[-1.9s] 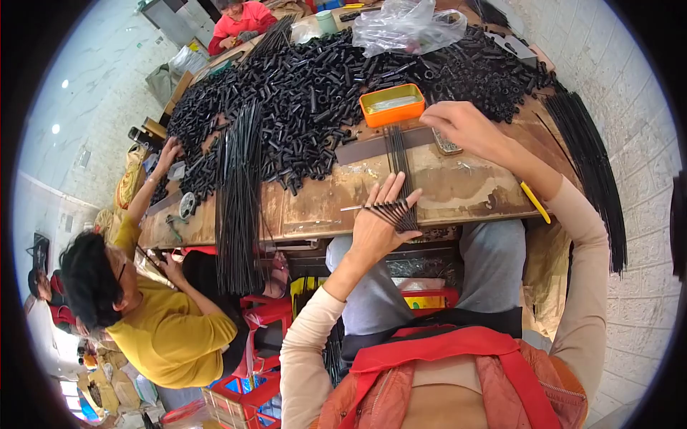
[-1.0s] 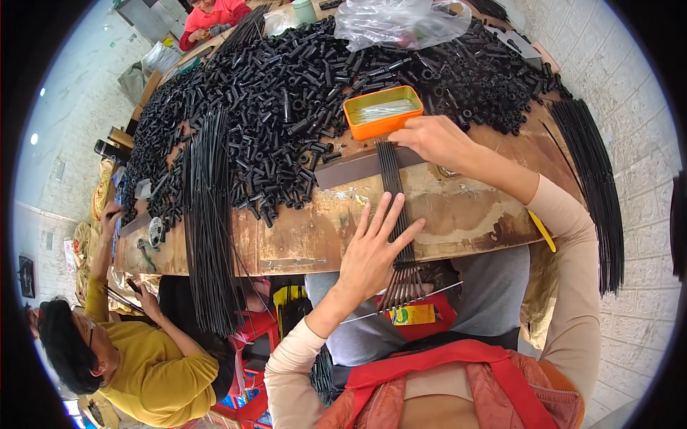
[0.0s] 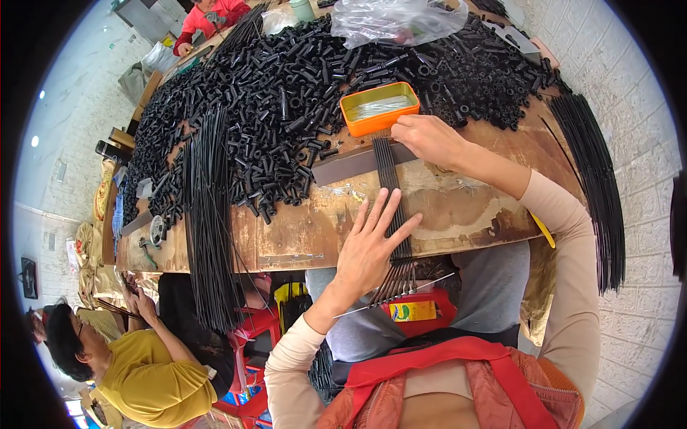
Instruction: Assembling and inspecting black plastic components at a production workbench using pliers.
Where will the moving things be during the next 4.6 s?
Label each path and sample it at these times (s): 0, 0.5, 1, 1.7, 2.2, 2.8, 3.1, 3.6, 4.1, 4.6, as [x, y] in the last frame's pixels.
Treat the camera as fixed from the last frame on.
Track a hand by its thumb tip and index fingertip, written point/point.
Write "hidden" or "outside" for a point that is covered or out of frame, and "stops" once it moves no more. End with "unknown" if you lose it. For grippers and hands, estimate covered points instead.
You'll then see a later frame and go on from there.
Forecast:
bundle of black umbrella ribs: [394, 217] [394, 215] [395, 214] [395, 212] [399, 256] [401, 261] [401, 261] [401, 263] [401, 260] [397, 229]
long metal threading pin: [395, 297] [398, 289] [401, 288] [405, 287] [410, 376] [399, 381] [398, 380] [399, 381] [400, 374] [386, 285]
right hand: [404, 139]/[401, 137] [395, 139]/[390, 133] [410, 134]/[409, 132] [389, 103]/[384, 101] [400, 137]/[386, 132] [414, 143]/[397, 135] [412, 144]/[396, 137] [403, 141]/[398, 138] [405, 135]/[399, 129] [407, 294]/[386, 278]

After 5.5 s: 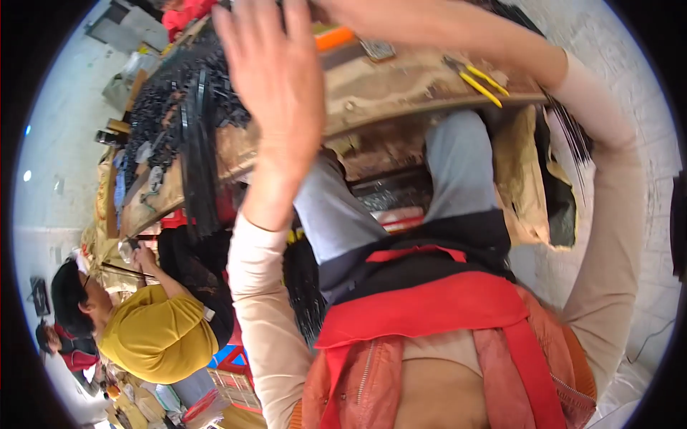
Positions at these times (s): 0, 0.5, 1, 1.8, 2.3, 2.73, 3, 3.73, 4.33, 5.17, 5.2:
bundle of black umbrella ribs: [375, 113] [391, 116] [387, 137] [376, 141] [404, 208] [413, 237] [409, 237] stops
short black plastic cap: hidden hidden hidden hidden hidden [305, 135] [315, 143] [335, 152] stops
long black plastic runner sleeve: hidden hidden hidden hidden [410, 111] [295, 160] [312, 169] [313, 175] stops
left hand: [303, 42]/[301, 18] [400, 191]/[404, 179] [301, 106]/[303, 109] [277, 65]/[283, 56] [403, 112]/[422, 95] [310, 136]/[309, 139] [318, 142]/[318, 145] [333, 158]/[338, 156] [336, 157]/[341, 150] stops
right hand: [325, 12]/[338, 5] [388, 125]/[380, 139] [384, 143]/[379, 141] [369, 142]/[367, 147] [377, 158]/[369, 169] [377, 190]/[371, 188] stops

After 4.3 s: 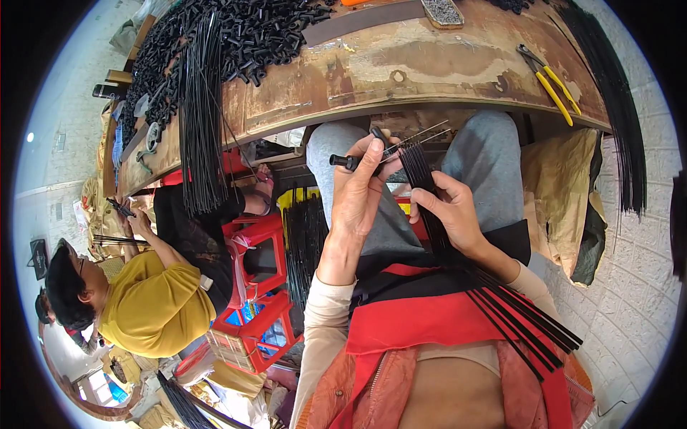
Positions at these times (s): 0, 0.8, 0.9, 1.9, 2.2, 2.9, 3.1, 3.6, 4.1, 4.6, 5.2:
thin silver wire: [419, 143] [419, 143] [420, 142] [420, 141] [420, 141] [415, 153] [414, 150] [410, 155] stops
thin silver wire: [415, 136] [416, 135] [417, 135] [417, 135] [417, 135] [414, 145] [412, 141] [407, 146] stops
short black plastic cap: [380, 136] [379, 136] [379, 136] [383, 138] [385, 139] [381, 153] [382, 150] [379, 154] [381, 159] [386, 152] [388, 153]
long black plastic runner sleeve: [346, 162] [343, 163] [343, 163] [344, 166] [346, 166] [339, 181] [345, 189] [344, 181] [358, 185] [342, 158] [369, 125]
left hand: [375, 144]/[382, 134] [378, 146]/[380, 132] [378, 145]/[380, 131] [381, 149]/[382, 136] [382, 149]/[385, 136] [378, 165]/[382, 150] [382, 171]/[379, 149] [380, 174]/[380, 149] [384, 174]/[406, 156] [336, 134]/[361, 102] [386, 140]/[374, 123]
right hand: [415, 193]/[410, 190] [415, 192]/[411, 190] [415, 192]/[411, 190] [418, 193]/[411, 191] [416, 193]/[411, 189] [410, 204]/[408, 199] [407, 203]/[406, 199] [410, 193]/[403, 188] [413, 194]/[403, 188] [412, 193]/[398, 182] [412, 192]/[398, 181]

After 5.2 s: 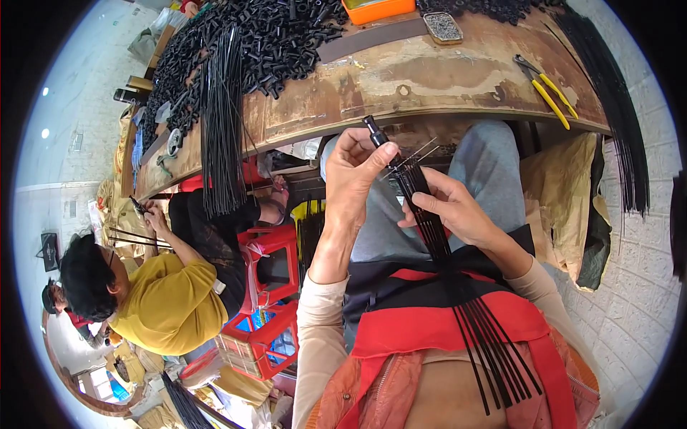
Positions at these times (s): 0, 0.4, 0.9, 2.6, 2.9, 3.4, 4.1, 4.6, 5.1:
bundle of black umbrella ribs: [443, 263] [444, 265] [445, 265] [445, 265] [446, 264] [447, 266] [383, 200] [375, 187] [374, 199]
thin silver wire: [414, 162] [413, 162] [414, 160] [412, 162] [414, 161] [414, 161] [402, 154] [384, 137] [387, 145]
thin silver wire: [410, 158] [409, 158] [410, 156] [408, 159] [409, 158] [411, 159] [399, 151] [382, 134] [383, 142]
long black plastic runner sleeve: [377, 134] [377, 134] [382, 136] [380, 140] [381, 142] [380, 148] [347, 143] [339, 137] [337, 147]
left hand: [391, 148]/[381, 133] [377, 147]/[381, 133] [381, 147]/[390, 133] [380, 151]/[383, 134] [384, 163]/[373, 135] [391, 179]/[375, 133] [365, 180]/[357, 151] [361, 175]/[355, 143] [356, 175]/[354, 149]
right hand: [416, 195]/[404, 186] [415, 195]/[403, 189] [417, 193]/[405, 186] [415, 195]/[402, 186] [415, 194]/[401, 182] [416, 196]/[397, 185] [392, 194]/[391, 178] [384, 181]/[381, 178] [386, 184]/[384, 184]

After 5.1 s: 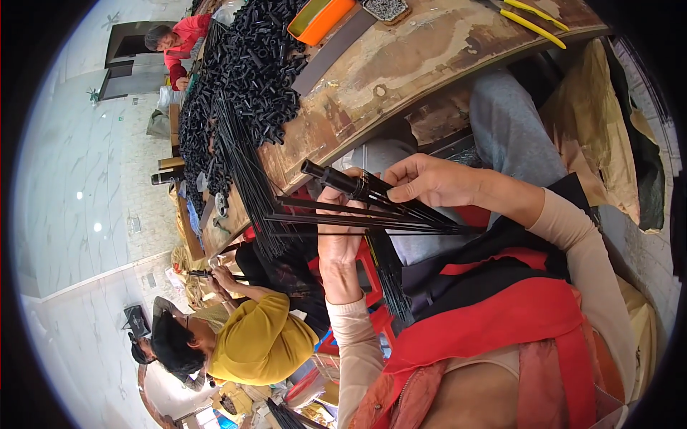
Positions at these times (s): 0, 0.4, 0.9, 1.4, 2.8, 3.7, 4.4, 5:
bundle of black umbrella ribs: [384, 212] [389, 216] [387, 227] [380, 193] [380, 206] [376, 208] [391, 203] [399, 200]
yellow-handled pliers: [522, 17] [522, 17] [522, 17] [522, 17] [522, 17] [522, 17] outside [478, 180]
thin silver wire: [375, 158] [379, 164] [383, 175] [383, 137] [371, 153] hidden [412, 179] [425, 180]
thin silver wire: [370, 157] [373, 164] [378, 175] [374, 136] [366, 154] hidden [410, 172] [421, 177]
long black plastic runner sleeve: [333, 178] [339, 179] [349, 189] [330, 139] [335, 156] [334, 173] [371, 168] [385, 164]
left hand: [358, 197]/[352, 172] [367, 204]/[360, 173] [370, 215]/[367, 177] [351, 181]/[355, 164] [381, 174]/[371, 163] [385, 184]/[385, 175] [414, 202]/[415, 175] [424, 197]/[437, 164]
right hand: [390, 195]/[390, 195] [399, 204]/[396, 203] [406, 211]/[400, 208] [391, 185]/[385, 179] [395, 177]/[391, 169] [391, 184]/[367, 185] [514, 15]/[520, 4] [490, 193]/[454, 168]

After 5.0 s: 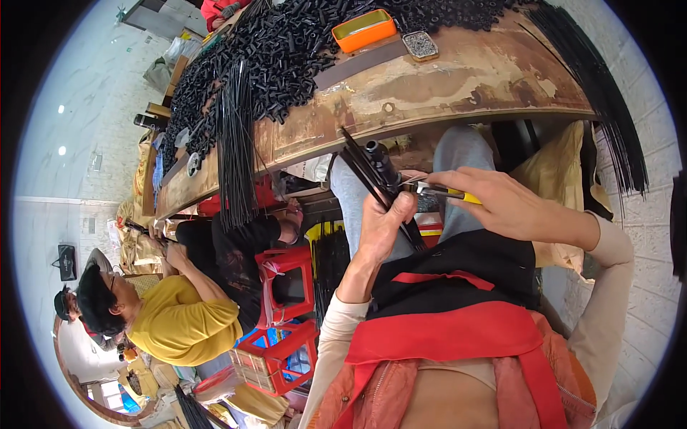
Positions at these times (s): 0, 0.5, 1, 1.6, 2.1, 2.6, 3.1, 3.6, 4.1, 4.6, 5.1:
bundle of black umbrella ribs: [383, 193] [426, 172] [415, 162] [402, 191] [376, 203] [375, 201] [374, 201] [380, 192] [368, 196] stops
yellow-handled pliers: [451, 193] [466, 233] [472, 200] [424, 204] [451, 223] [444, 211] [441, 206] [446, 190] [426, 179] [430, 185] [422, 181]
thin silver wire: [409, 182] hidden hidden hidden [405, 198] [402, 197] [402, 194] [406, 178] [391, 180] [393, 188] [388, 184]
thin silver wire: [407, 179] hidden hidden hidden [403, 194] [401, 194] [400, 191] [404, 175] [389, 179] [391, 187] [386, 183]
long black plastic runner sleeve: [381, 161] hidden hidden hidden [376, 173] [374, 171] [374, 173] [379, 163] [362, 164] [366, 172] [361, 169]
left hand: [407, 193]/[420, 175] [444, 197]/[446, 183] [441, 188]/[446, 172] [415, 200]/[418, 175] [400, 209]/[414, 180] [398, 207]/[409, 193] [400, 209]/[399, 201] [411, 192]/[411, 199] [389, 192]/[394, 200] [394, 199]/[397, 205] [392, 196]/[392, 201]
right hand: [458, 206]/[435, 179] [482, 221]/[471, 188] [486, 186]/[471, 163] [473, 193]/[464, 184] [457, 245]/[452, 240] [453, 214]/[453, 206] [447, 220]/[470, 221] [450, 204]/[475, 205] [458, 180]/[421, 152] [460, 185]/[427, 157] [453, 182]/[424, 154]

